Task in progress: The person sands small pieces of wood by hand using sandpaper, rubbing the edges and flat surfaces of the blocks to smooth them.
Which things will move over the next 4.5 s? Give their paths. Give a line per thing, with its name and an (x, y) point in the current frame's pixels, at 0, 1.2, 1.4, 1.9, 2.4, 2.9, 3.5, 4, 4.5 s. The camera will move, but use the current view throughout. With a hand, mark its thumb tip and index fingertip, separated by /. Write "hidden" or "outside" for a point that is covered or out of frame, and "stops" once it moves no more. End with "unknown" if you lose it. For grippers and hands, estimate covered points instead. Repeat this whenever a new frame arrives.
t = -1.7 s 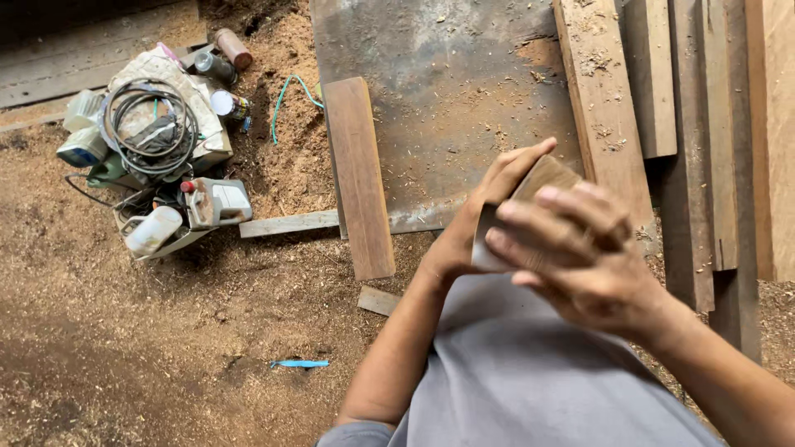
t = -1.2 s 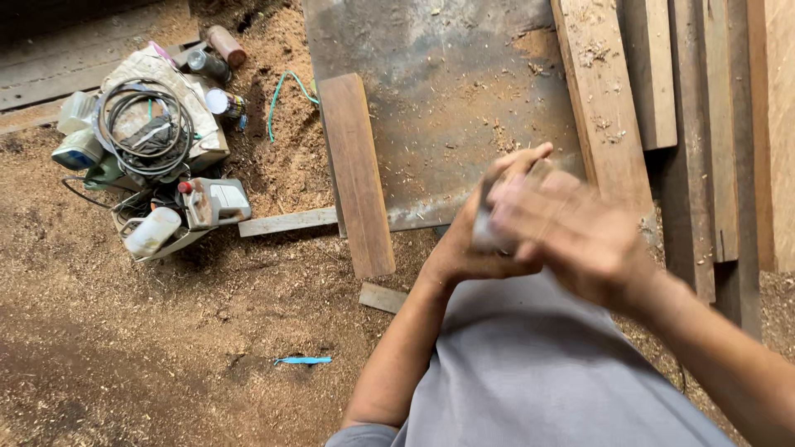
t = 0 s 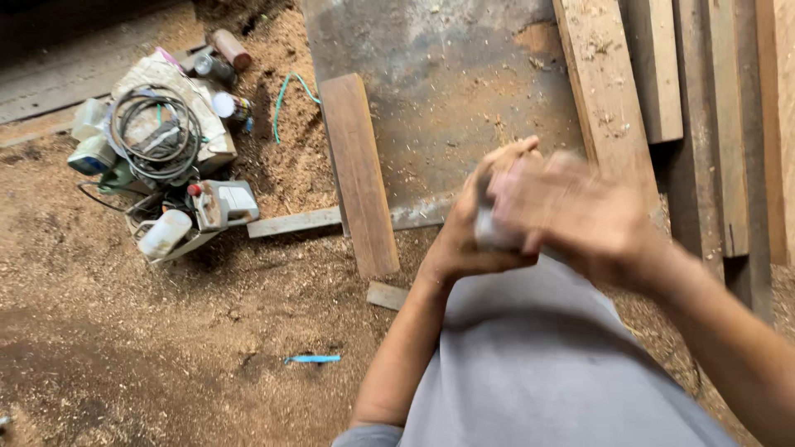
brown wooden block: (528, 184) (507, 202) (511, 207) (512, 204) (516, 200) (510, 200) (515, 194) (530, 184) (519, 197)
dark sandpaper sheet: (494, 221) (530, 227) (539, 231) (510, 248) (536, 230) (524, 231) (553, 197) (537, 229) (561, 178)
left hand: (542, 246)/(518, 148) (530, 251)/(536, 151) (530, 259)/(544, 145) (506, 259)/(540, 144) (505, 252)/(541, 140) (513, 247)/(539, 136) (539, 240)/(525, 129) (552, 247)/(532, 134) (540, 236)/(525, 137)
right hand: (522, 236)/(501, 212) (561, 248)/(531, 199) (557, 240)/(536, 205) (537, 235)/(522, 224) (549, 219)/(549, 196) (550, 228)/(527, 218) (536, 240)/(565, 151) (527, 264)/(565, 179) (538, 235)/(566, 167)

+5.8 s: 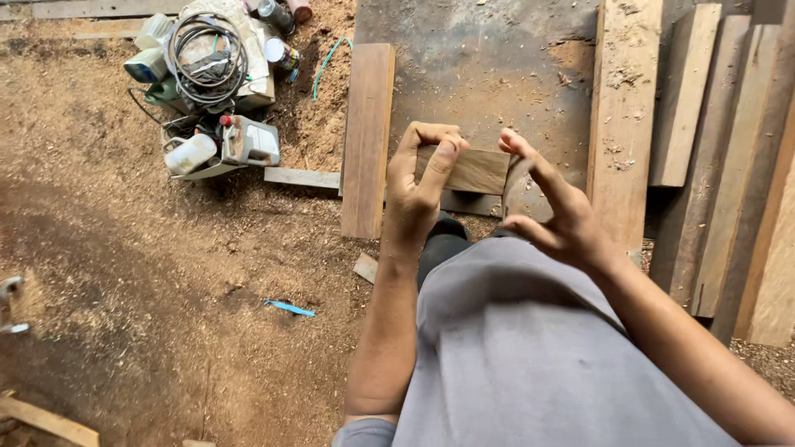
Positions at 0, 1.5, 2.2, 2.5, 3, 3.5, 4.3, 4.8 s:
brown wooden block: (470, 170) (475, 182) (479, 195) (485, 189) (473, 191) (474, 189) (473, 184) (487, 185)
dark sandpaper sheet: (517, 186) (506, 184) (499, 204) (499, 202) (485, 204) (493, 206) (493, 208) (510, 210)
left hand: (449, 143)/(455, 148) (464, 124)/(486, 146) (484, 139)/(482, 131) (475, 144)/(485, 136) (457, 146)/(471, 140) (455, 147)/(472, 141) (456, 143)/(473, 137) (473, 143)/(488, 136)
right hand: (499, 229)/(517, 148) (515, 224)/(515, 142) (495, 244)/(497, 164) (494, 236)/(502, 162) (487, 236)/(493, 167) (499, 220)/(491, 185) (505, 223)/(505, 183) (511, 222)/(521, 161)

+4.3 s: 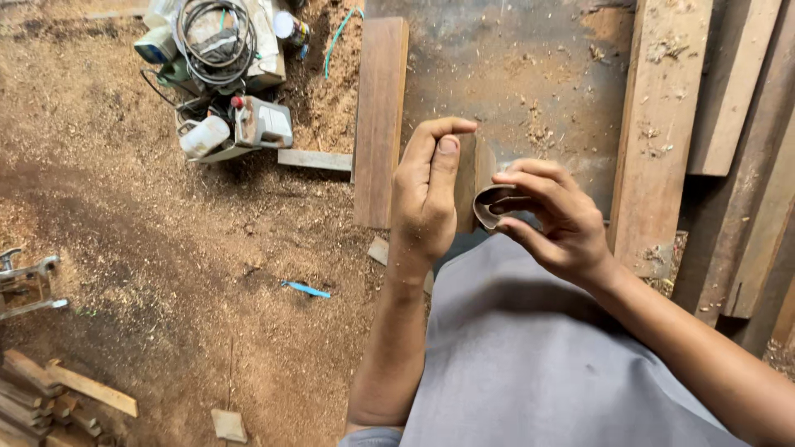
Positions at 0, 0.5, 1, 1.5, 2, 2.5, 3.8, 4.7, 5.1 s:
brown wooden block: (467, 181) (481, 184) (487, 183) (488, 182) (491, 184) (506, 187) (492, 169) (498, 174) (488, 175)
dark sandpaper sheet: (493, 205) (509, 208) (517, 203) (512, 152) (513, 191) (527, 191) (513, 133) (523, 146) (506, 164)
left hand: (447, 138)/(467, 130) (465, 139)/(483, 128) (467, 137)/(485, 127) (470, 132)/(488, 131) (476, 129)/(487, 132) (498, 133)/(507, 138) (476, 109)/(486, 121) (493, 139)/(491, 117) (472, 132)/(478, 121)
right hand: (506, 220)/(507, 177) (509, 222)/(523, 154) (529, 181)/(522, 184) (517, 141)/(506, 156) (518, 171)/(502, 186) (534, 175)/(527, 174) (515, 124)/(505, 154) (532, 139)/(513, 140) (512, 163)/(501, 188)

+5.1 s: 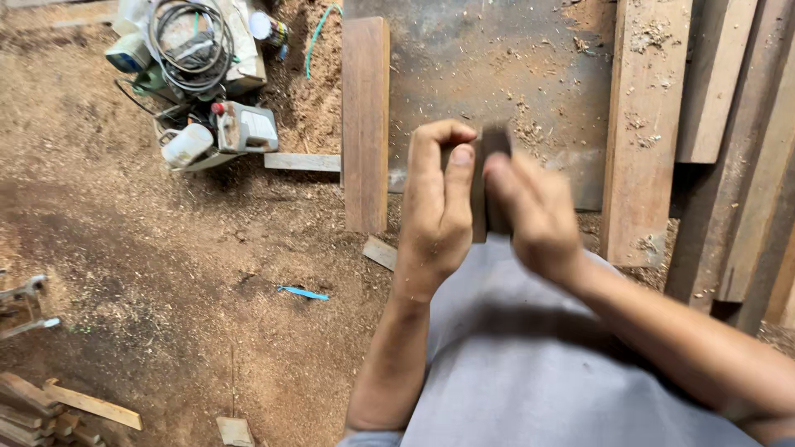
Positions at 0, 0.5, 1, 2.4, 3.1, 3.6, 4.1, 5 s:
brown wooden block: (478, 190) (458, 199) (454, 197) (466, 186) (470, 189) (474, 187) (471, 184) (465, 191)
dark sandpaper sheet: (497, 176) (491, 147) (471, 187) (484, 209) (487, 184) (494, 159) (492, 206) (522, 170)
left hand: (460, 147)/(465, 134) (440, 154)/(453, 144) (437, 147)/(447, 147) (450, 136)/(459, 136) (455, 134)/(462, 137) (459, 136)/(466, 139) (454, 134)/(462, 134) (442, 142)/(450, 145)
right hand: (503, 176)/(492, 199) (497, 127)/(490, 141) (471, 180)/(462, 181) (481, 179)/(478, 210) (490, 156)/(485, 187) (493, 144)/(483, 173) (494, 177)/(482, 204) (535, 153)/(525, 176)

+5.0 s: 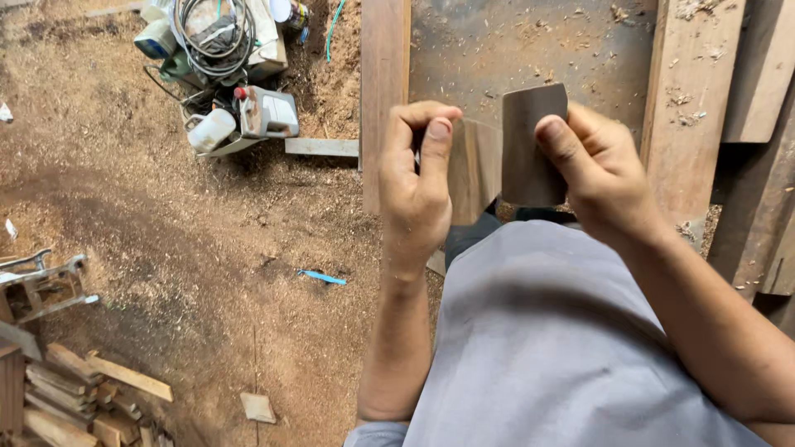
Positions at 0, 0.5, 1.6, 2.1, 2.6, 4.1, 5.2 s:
brown wooden block: (467, 171) (494, 175) (491, 181) (492, 182) (484, 167) (472, 173) (440, 163)
dark sandpaper sheet: (532, 147) (517, 172) (512, 181) (493, 263) (500, 181) (512, 187) (464, 182)
left hand: (440, 121)/(451, 124) (485, 120)/(489, 119) (481, 127)/(487, 128) (491, 119)/(498, 116) (489, 110)/(480, 106) (482, 106)/(478, 103) (431, 99)/(435, 99)
right hand: (545, 128)/(535, 153) (521, 134)/(518, 164) (516, 158)/(512, 179) (503, 255)/(529, 266) (500, 171)/(513, 154) (478, 236)/(519, 118) (463, 218)/(484, 134)

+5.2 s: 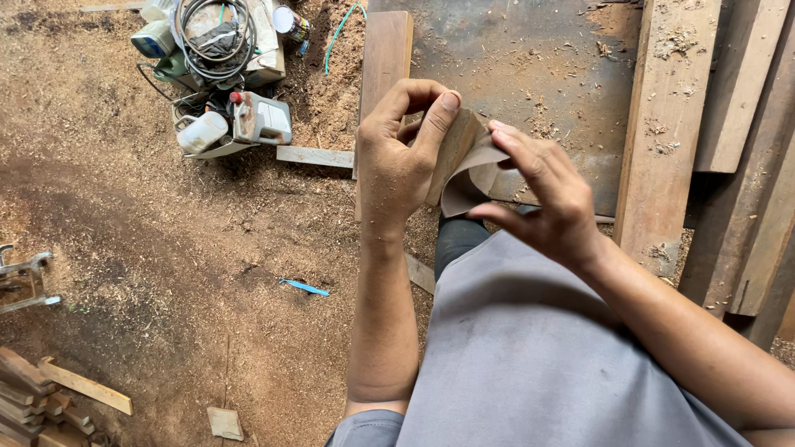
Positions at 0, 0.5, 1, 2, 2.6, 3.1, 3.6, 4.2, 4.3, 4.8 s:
brown wooden block: (452, 156) (447, 162) (474, 169) (477, 177) (446, 170) (437, 171) (438, 172) (436, 180) (445, 186) (443, 188)
dark sandpaper sheet: (472, 178) (476, 177) (489, 187) (509, 186) (474, 178) (457, 181) (460, 171) (456, 200) (478, 176) (477, 187)
left hand: (451, 96)/(452, 97) (445, 102)/(446, 103) (477, 109)/(477, 110) (485, 117)/(482, 113) (441, 110)/(450, 107) (430, 113)/(433, 116) (430, 113)/(433, 119) (429, 125)/(432, 127) (438, 129)/(442, 132) (440, 132)/(444, 136)
right hand: (466, 214)/(496, 132) (478, 208)/(497, 136) (471, 220)/(500, 133) (507, 236)/(488, 208) (481, 175)/(472, 195) (452, 189)/(441, 208) (459, 162)/(455, 190) (456, 208)/(452, 227) (478, 175)/(470, 195) (479, 189)/(462, 182)

